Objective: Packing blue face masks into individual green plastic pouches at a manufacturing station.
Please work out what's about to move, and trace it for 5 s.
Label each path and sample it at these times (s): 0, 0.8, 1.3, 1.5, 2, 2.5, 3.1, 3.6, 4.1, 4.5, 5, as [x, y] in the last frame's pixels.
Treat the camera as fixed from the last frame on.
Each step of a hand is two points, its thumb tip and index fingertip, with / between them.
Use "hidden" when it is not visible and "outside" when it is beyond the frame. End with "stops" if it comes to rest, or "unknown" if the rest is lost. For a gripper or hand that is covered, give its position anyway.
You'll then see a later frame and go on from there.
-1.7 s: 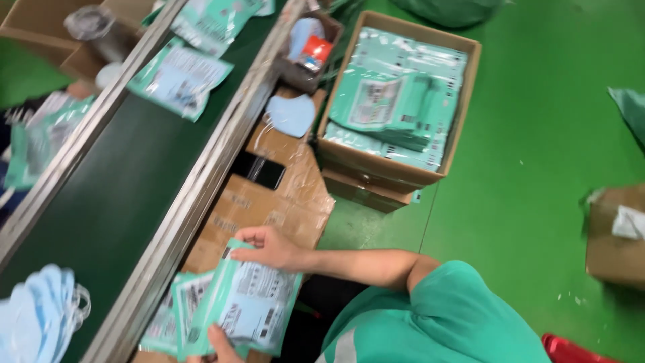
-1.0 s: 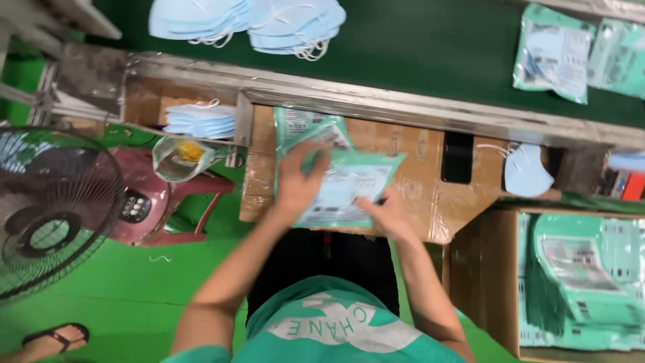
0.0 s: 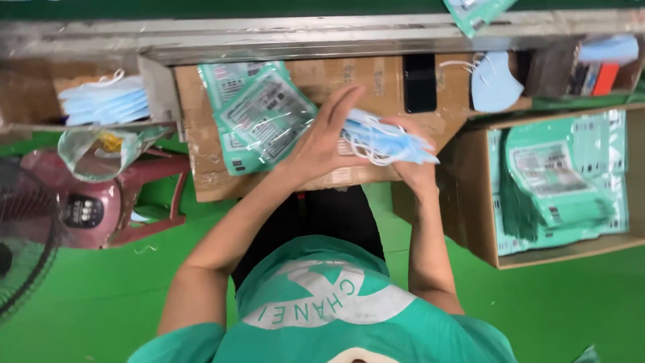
stack of blue face masks: [386, 139] [376, 131] [373, 135] [380, 131] [378, 133] [328, 161] [338, 145] [338, 108] hidden hidden hidden
green mask pouch: [268, 114] [268, 114] [268, 114] [268, 114] [288, 129] [287, 114] [337, 79] [332, 82] [410, 140] [381, 157] [391, 176]
left hand: [368, 164]/[367, 99] [375, 154]/[367, 100] [370, 147]/[356, 110] [350, 154]/[341, 120] [301, 171]/[302, 160] [310, 152]/[310, 142] [314, 121]/[295, 98] [331, 125]/[326, 110] [384, 144]/[394, 116] [317, 133]/[316, 113] [326, 153]/[327, 150]
right hand: [379, 144]/[387, 120] [377, 146]/[407, 104] [371, 156]/[395, 117] [393, 144]/[397, 129] [396, 136]/[406, 119] [340, 150]/[339, 142] [360, 126]/[372, 113] [356, 134]/[349, 125] [388, 148]/[394, 134] [402, 137]/[410, 123] [379, 140]/[378, 139]

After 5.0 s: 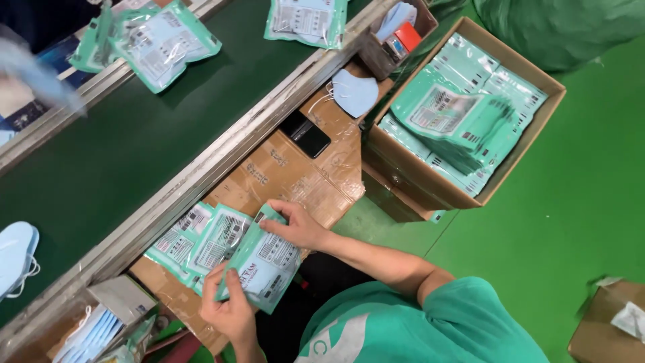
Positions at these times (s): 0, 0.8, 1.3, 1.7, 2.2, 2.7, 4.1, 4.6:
green mask pouch: [262, 259] [283, 118] [270, 100] [256, 82] [232, 48] [232, 48] hidden hidden
stack of empty green pouches: [192, 242] [192, 242] [192, 242] [211, 255] [177, 294] stops
green mask pouch: [220, 242] [226, 251] [219, 260] [185, 247] [178, 262] stops
stack of blue face masks: hidden hidden hidden hidden [70, 212] [141, 156] [279, 205] [288, 199]
left hand: [230, 270]/[230, 266] [221, 280]/[205, 270] [239, 292]/[217, 289] [178, 272]/[157, 271] [124, 234]/[87, 218] [135, 192]/[121, 180] [299, 219]/[261, 196] [294, 214]/[264, 198]
right hand: [261, 227]/[262, 226] [334, 129]/[332, 130] [259, 225]/[252, 217] [216, 217]/[207, 197] [237, 207]/[232, 198] [252, 195]/[249, 167] [283, 224]/[279, 167] [296, 210]/[289, 184]

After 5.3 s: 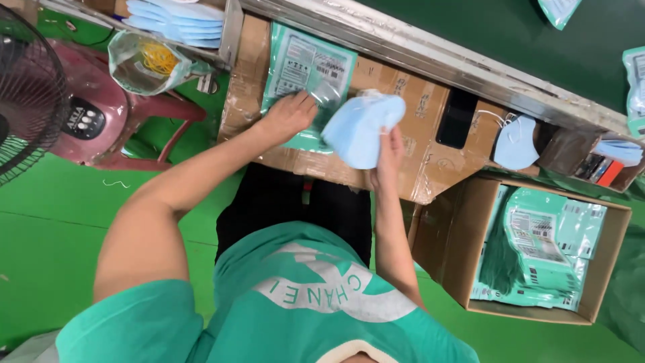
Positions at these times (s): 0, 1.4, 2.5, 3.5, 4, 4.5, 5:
stack of empty green pouches: [305, 101] [305, 101] [305, 101] [305, 101] [305, 101] [315, 77] [317, 79]
green mask pouch: [309, 76] [344, 84] [368, 154] [522, 63] stops
left hand: [306, 120]/[308, 115] [343, 133]/[343, 124] [347, 122]/[341, 116] [343, 52]/[347, 18] [270, 74]/[256, 46] [259, 68]/[253, 49] [247, 60]/[244, 44]
right hand: [382, 132]/[382, 120] [364, 137]/[357, 128] [424, 135]/[420, 140] [428, 69]/[468, 39] [354, 119]/[358, 106] [352, 107]/[351, 99] [320, 109]/[330, 88]

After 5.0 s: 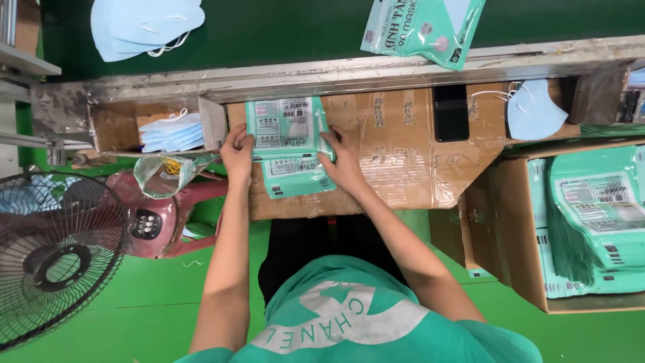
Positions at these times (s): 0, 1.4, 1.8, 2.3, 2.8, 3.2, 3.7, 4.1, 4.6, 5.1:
stack of empty green pouches: [289, 144] [301, 136] [303, 130] [297, 132] [301, 149] [295, 144] [306, 147] [294, 148] stops
stack of blue face masks: [146, 22] [146, 22] [146, 22] [146, 22] [146, 22] [146, 22] [146, 22] [146, 22] [246, 7] [360, 92]
left hand: [251, 136]/[246, 124] [266, 174]/[256, 162] [273, 169]/[261, 155] [265, 149]/[257, 138] [270, 159]/[264, 146] [271, 153]/[262, 140] [269, 142]/[255, 124] [260, 133]/[250, 116] [258, 46]/outside [350, 107]/[367, 88]
right hand: [321, 155]/[323, 133] [322, 181]/[328, 158] [321, 170]/[330, 145] [318, 155]/[327, 129] [321, 167]/[335, 141] [319, 153]/[334, 126] [331, 156]/[345, 135] [335, 122]/[346, 102] [353, 128]/[351, 117] [401, 145]/[431, 111]

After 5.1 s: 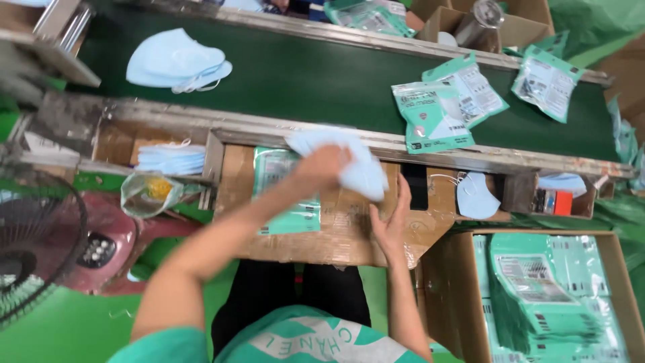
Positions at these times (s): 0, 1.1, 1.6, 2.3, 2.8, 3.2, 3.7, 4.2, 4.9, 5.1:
stack of blue face masks: [343, 159] [370, 221] [366, 218] [369, 213] [353, 213] [314, 202] [317, 204] [325, 225] [358, 218] [348, 219]
green mask pouch: [284, 176] [284, 176] [284, 176] [285, 188] [289, 174] [290, 166] [291, 170] [299, 174] [338, 169] [333, 166]
left hand: [335, 168]/[351, 155] [364, 233]/[352, 185] [363, 230]/[356, 203] [292, 218]/[291, 217] [295, 212]/[299, 206] [312, 196]/[312, 186] [313, 193]/[314, 180] [309, 196]/[306, 193] [340, 214]/[336, 205] [338, 207]/[334, 193]
right hand: [374, 205]/[399, 180] [364, 229]/[394, 196] [371, 237]/[382, 215] [385, 215]/[383, 205] [370, 213]/[369, 204] [333, 196]/[329, 186] [328, 193]/[328, 184] [329, 212]/[336, 205] [358, 199]/[406, 182] [359, 200]/[408, 186]

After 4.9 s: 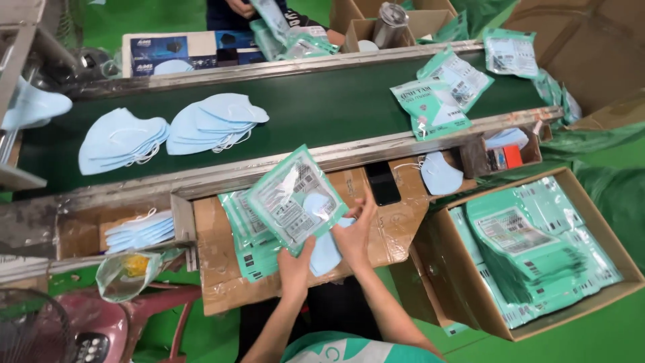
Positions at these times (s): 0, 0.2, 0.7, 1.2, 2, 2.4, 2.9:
stack of blue face masks: [326, 237] [316, 241] [315, 226] hidden hidden hidden hidden
green mask pouch: [296, 199] [289, 198] [285, 206] [298, 202] [321, 268] [324, 263] [380, 114]
left hand: [310, 239]/[305, 233] [305, 233]/[299, 222] [305, 230]/[296, 224] [336, 276]/[342, 270] [275, 247]/[278, 242] [294, 253]/[290, 247] [254, 184]/[239, 157]
right hand: [321, 220]/[358, 190] [322, 220]/[361, 193] [323, 222]/[342, 204] [325, 237]/[320, 231] [345, 230]/[344, 231] [335, 236]/[338, 238] [377, 142]/[387, 124]

